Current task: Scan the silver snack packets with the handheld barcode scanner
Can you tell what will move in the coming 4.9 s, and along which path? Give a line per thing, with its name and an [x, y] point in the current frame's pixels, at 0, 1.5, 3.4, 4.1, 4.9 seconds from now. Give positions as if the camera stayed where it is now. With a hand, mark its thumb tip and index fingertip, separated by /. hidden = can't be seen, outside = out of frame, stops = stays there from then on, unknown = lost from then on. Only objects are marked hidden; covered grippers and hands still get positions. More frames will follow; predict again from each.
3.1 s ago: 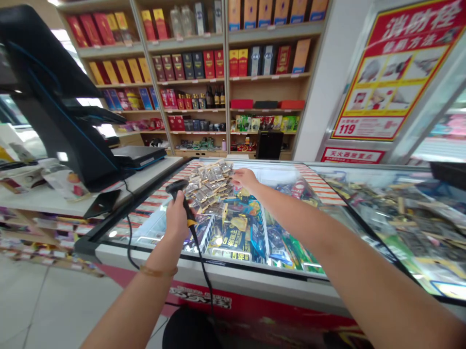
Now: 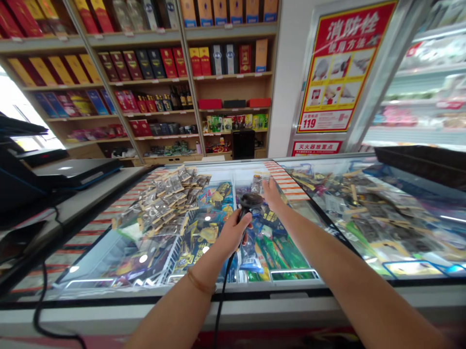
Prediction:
black handheld barcode scanner: [249, 204] [185, 199] [227, 198] [240, 206] [242, 206]
left hand: [254, 212]/[248, 219] [190, 200]/[192, 208] [230, 205]/[230, 213] [243, 215]/[239, 224] [245, 216]/[241, 225]

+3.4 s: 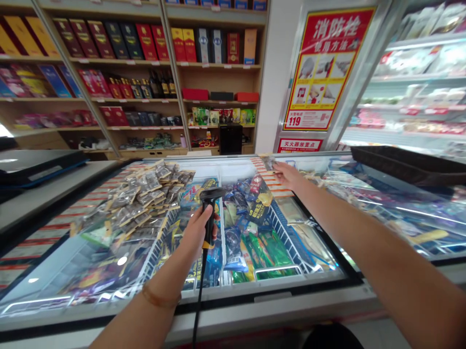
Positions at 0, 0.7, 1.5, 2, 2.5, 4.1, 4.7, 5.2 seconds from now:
black handheld barcode scanner: [210, 198] [225, 206] [227, 206] [227, 204] [152, 194] [212, 191] [218, 196] [230, 200]
silver snack packet: hidden [236, 181] [233, 182] [232, 183] [220, 176] hidden hidden hidden
left hand: [214, 205]/[214, 214] [227, 216]/[224, 225] [229, 217]/[225, 225] [230, 217]/[225, 223] [159, 196]/[165, 209] [217, 200]/[216, 208] [223, 203]/[220, 211] [232, 210]/[228, 218]

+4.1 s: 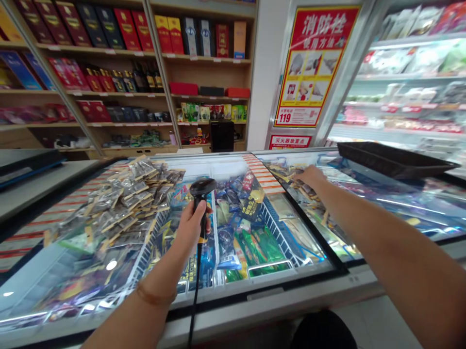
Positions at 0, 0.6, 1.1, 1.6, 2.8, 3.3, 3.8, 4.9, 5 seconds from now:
black handheld barcode scanner: [202, 191] [208, 196] [220, 199] [221, 200] [16, 235] [176, 192] [205, 198] [215, 201] [217, 201]
silver snack packet: hidden [232, 181] hidden hidden [148, 174] hidden hidden hidden hidden
silver snack packet: hidden hidden hidden hidden hidden hidden [317, 185] [229, 179] [229, 179]
left hand: [207, 200]/[206, 208] [214, 203]/[210, 211] [223, 210]/[219, 218] [225, 211]/[219, 218] [32, 230]/[49, 239] [182, 190]/[185, 203] [210, 205]/[209, 215] [220, 213]/[215, 220] [221, 214]/[216, 220]

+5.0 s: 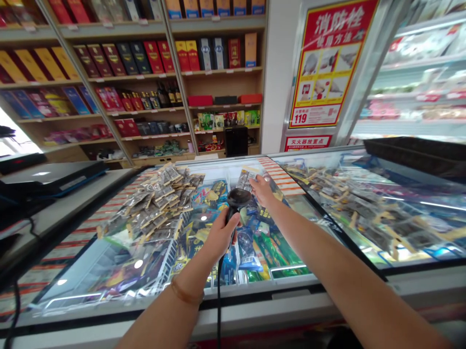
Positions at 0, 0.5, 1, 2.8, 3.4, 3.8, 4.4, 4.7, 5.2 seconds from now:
black handheld barcode scanner: [237, 201] [241, 202] [194, 196] [227, 196] [230, 197] [237, 203] [246, 203] [236, 200] [118, 207]
silver snack packet: hidden hidden hidden [322, 186] [275, 167] [251, 181] [254, 183] [255, 184] [211, 179]
left hand: [242, 212]/[237, 219] [244, 214]/[239, 220] [199, 199]/[201, 210] [232, 200]/[231, 211] [234, 204]/[233, 212] [242, 208]/[236, 217] [249, 215]/[243, 221] [243, 208]/[237, 216] [123, 204]/[131, 214]
right hand: [247, 177]/[249, 178] [247, 179]/[248, 178] [238, 183]/[242, 181] [336, 192]/[320, 189] [280, 169]/[283, 169] [252, 179]/[254, 181] unknown

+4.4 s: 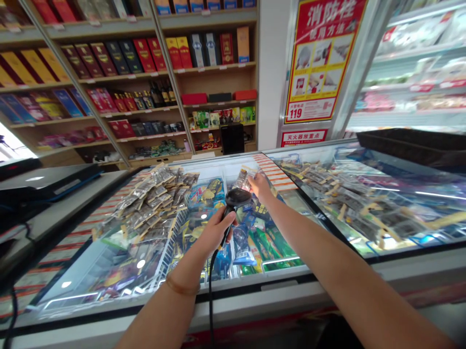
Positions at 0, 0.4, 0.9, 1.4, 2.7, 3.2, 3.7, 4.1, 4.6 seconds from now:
black handheld barcode scanner: [236, 200] [226, 197] [108, 209] [73, 224] [217, 193] [222, 198] [230, 199] stops
silver snack packet: [246, 180] [248, 181] [203, 177] [162, 177] hidden hidden hidden hidden hidden
left hand: [238, 212]/[234, 217] [231, 205]/[227, 213] [113, 206]/[122, 216] [79, 221]/[91, 229] [220, 203]/[219, 210] [224, 208]/[223, 214] [230, 212]/[229, 217] stops

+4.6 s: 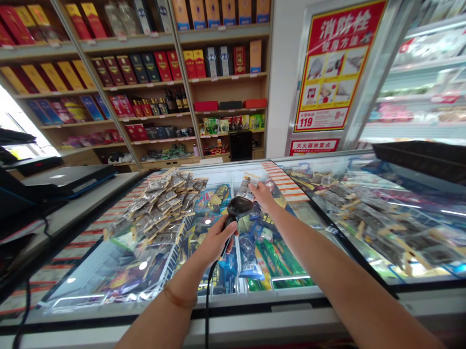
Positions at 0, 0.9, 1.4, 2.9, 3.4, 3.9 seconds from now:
black handheld barcode scanner: [238, 208] [145, 211] [72, 236] [249, 208] [248, 205] [252, 208]
silver snack packet: [248, 187] [241, 186] [168, 180] hidden hidden hidden
left hand: [240, 221]/[237, 226] [152, 210]/[157, 221] [81, 235]/[91, 244] [250, 215]/[247, 225] [253, 218]/[246, 225] [256, 221]/[250, 226]
right hand: [248, 184]/[248, 186] [236, 190]/[239, 187] [162, 176]/[168, 174] [304, 177]/[311, 178] unknown

